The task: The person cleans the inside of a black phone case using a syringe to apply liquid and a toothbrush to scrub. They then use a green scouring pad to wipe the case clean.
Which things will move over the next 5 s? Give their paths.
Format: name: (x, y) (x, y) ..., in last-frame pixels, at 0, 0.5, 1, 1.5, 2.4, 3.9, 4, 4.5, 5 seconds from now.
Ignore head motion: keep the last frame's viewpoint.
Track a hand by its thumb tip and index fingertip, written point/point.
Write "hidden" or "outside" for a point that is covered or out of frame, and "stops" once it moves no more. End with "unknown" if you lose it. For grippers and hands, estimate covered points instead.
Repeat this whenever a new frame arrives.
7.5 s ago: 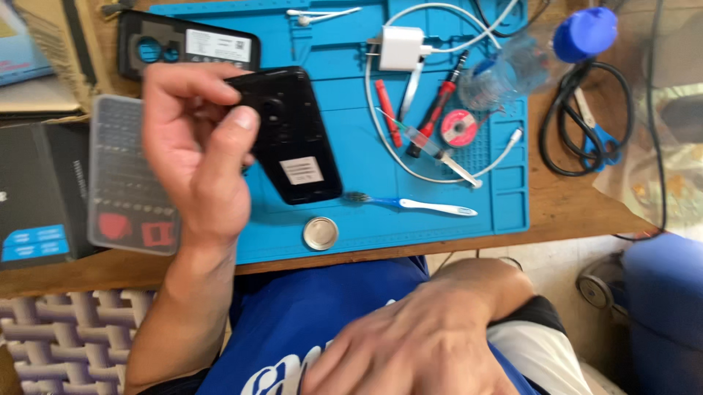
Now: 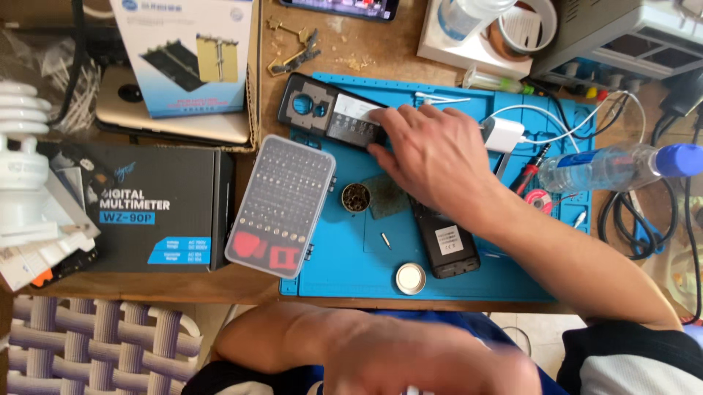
black phone case (back cover): (335, 113) (346, 111) (338, 114) (399, 179) (431, 237) (290, 221) (298, 221) (370, 230) (534, 273)
Motorola phone battery: (356, 120) (358, 125) (349, 131) (416, 190) hidden (386, 140) (376, 138) (375, 144) (375, 144)
right hand: (371, 150)/(378, 120) (380, 157)/(396, 99) (379, 134)/(390, 110) (463, 211)/(467, 165) (429, 293)/(442, 252) (393, 159)/(389, 109) (387, 155)/(381, 101) (424, 275)/(400, 234) (481, 335)/(484, 250)

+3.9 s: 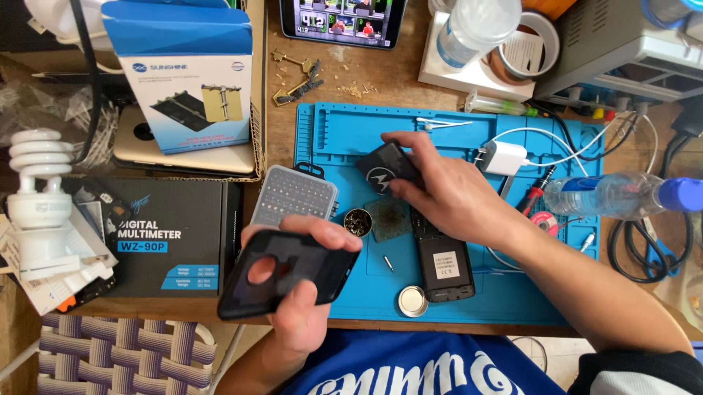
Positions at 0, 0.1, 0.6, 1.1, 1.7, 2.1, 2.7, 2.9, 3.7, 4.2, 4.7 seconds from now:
black phone case (back cover): (288, 274) (297, 273) (367, 277) (534, 313) (446, 264) (439, 268) (443, 273) (439, 269) (442, 282) (470, 305) (467, 304)
syringe with green needle hub: (539, 256) (539, 256) (539, 256) (539, 256) (539, 256) (540, 260) (546, 273) (545, 276) (502, 263) (500, 264) (500, 289)
left hand: (308, 286)/(289, 257) (316, 279)/(301, 259) (381, 286)/(372, 273) (547, 310)/(521, 256) (400, 263)/(474, 224) (393, 252)/(475, 229) (405, 254)/(473, 232) (401, 249)/(466, 231) (398, 255)/(478, 242) (421, 289)/(510, 259) (426, 270)/(508, 257)
right hand: (395, 192)/(389, 143) (388, 188)/(382, 136) (421, 317)/(399, 273) (481, 373)/(485, 286) (525, 288)/(546, 269) (545, 275)/(562, 272) (552, 297)/(566, 279) (545, 299)/(577, 290) (512, 301)/(528, 282) (507, 299)/(525, 282) (505, 387)/(509, 275)

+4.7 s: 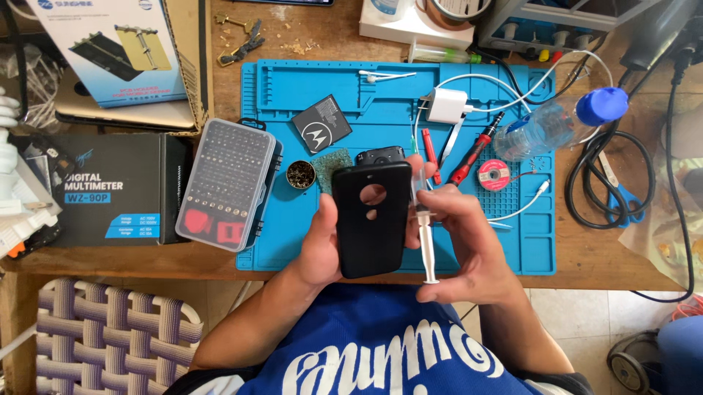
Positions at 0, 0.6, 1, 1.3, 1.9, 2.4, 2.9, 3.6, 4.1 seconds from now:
black phone case (back cover): (371, 219) (300, 190) (300, 195) (299, 196) (297, 198) (297, 199) stops
syringe with green needle hub: (423, 217) (413, 275) (394, 277) (394, 265) (395, 271) (395, 278) (396, 279) (404, 259) (416, 278)
left hand: (325, 184)/(415, 174) (254, 167)/(315, 150) (253, 174)/(319, 153) (252, 177)/(314, 147) (251, 176)/(321, 144) (252, 177)/(321, 150) (252, 179)/(320, 152) stops
right hand: (421, 307)/(426, 199) (439, 358)/(393, 281) (446, 345)/(386, 294) (453, 295)/(397, 284) (435, 290)/(392, 286) (425, 299)/(390, 296) (422, 296)/(389, 294) (427, 281)/(399, 276) (445, 298)/(410, 296)

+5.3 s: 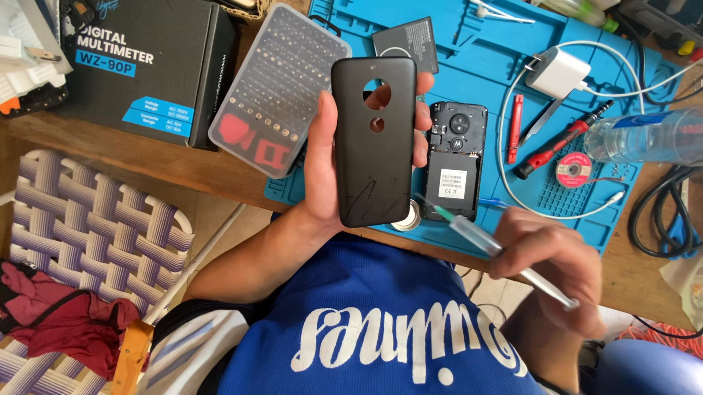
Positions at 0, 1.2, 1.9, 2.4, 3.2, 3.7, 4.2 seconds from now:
black phone case (back cover): (375, 142) (382, 149) (384, 151) (389, 156) (396, 167) (393, 168) (404, 173)
syringe with green needle hub: (501, 255) (464, 242) (495, 226) (452, 235) (492, 216) (468, 260) (502, 213)
left hand: (327, 100)/(427, 89) (331, 108)/(433, 90) (332, 116)/(435, 93) (342, 123)/(440, 101) (350, 140)/(447, 119) (347, 129)/(450, 126) (363, 125)/(467, 133)
right hand: (597, 323)/(501, 278) (542, 309)/(461, 267) (567, 294)/(500, 248) (520, 311)/(447, 259) (565, 304)/(489, 242) (560, 357)/(459, 289) (587, 309)/(488, 238)

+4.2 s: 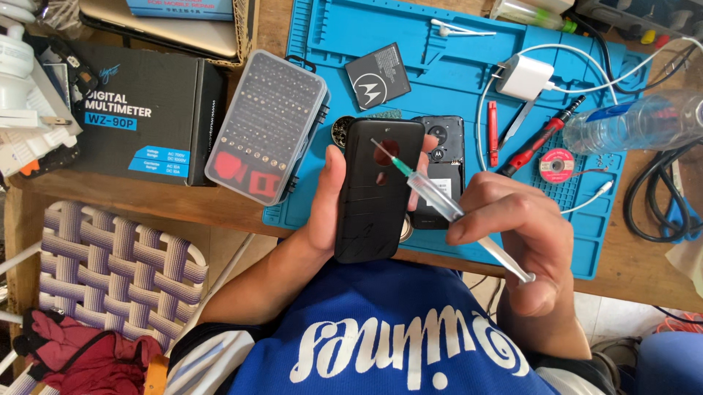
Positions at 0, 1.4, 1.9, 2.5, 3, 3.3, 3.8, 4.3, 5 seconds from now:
black phone case (back cover): (378, 190) (363, 178) (364, 178) (360, 180) (361, 181) (363, 187) (381, 193) stops
syringe with green needle hub: (460, 218) (476, 254) (480, 279) (505, 281) (500, 261) (501, 247) (518, 223) (529, 239) (547, 232)
left hand: (332, 152)/(432, 147) (311, 136)/(413, 137) (309, 137)/(416, 134) (313, 134)/(415, 144) (310, 140)/(412, 152) (311, 146)/(418, 151) (334, 150)/(439, 163) (334, 144)/(436, 159) (335, 155)/(435, 163)
right hand: (534, 299)/(457, 242) (571, 315)/(479, 277) (577, 325)/(484, 304) (625, 329)/(507, 309) (614, 309)/(504, 288) (611, 301)/(501, 269) (627, 304)/(516, 244) (654, 304)/(520, 262) (677, 312)/(540, 256)

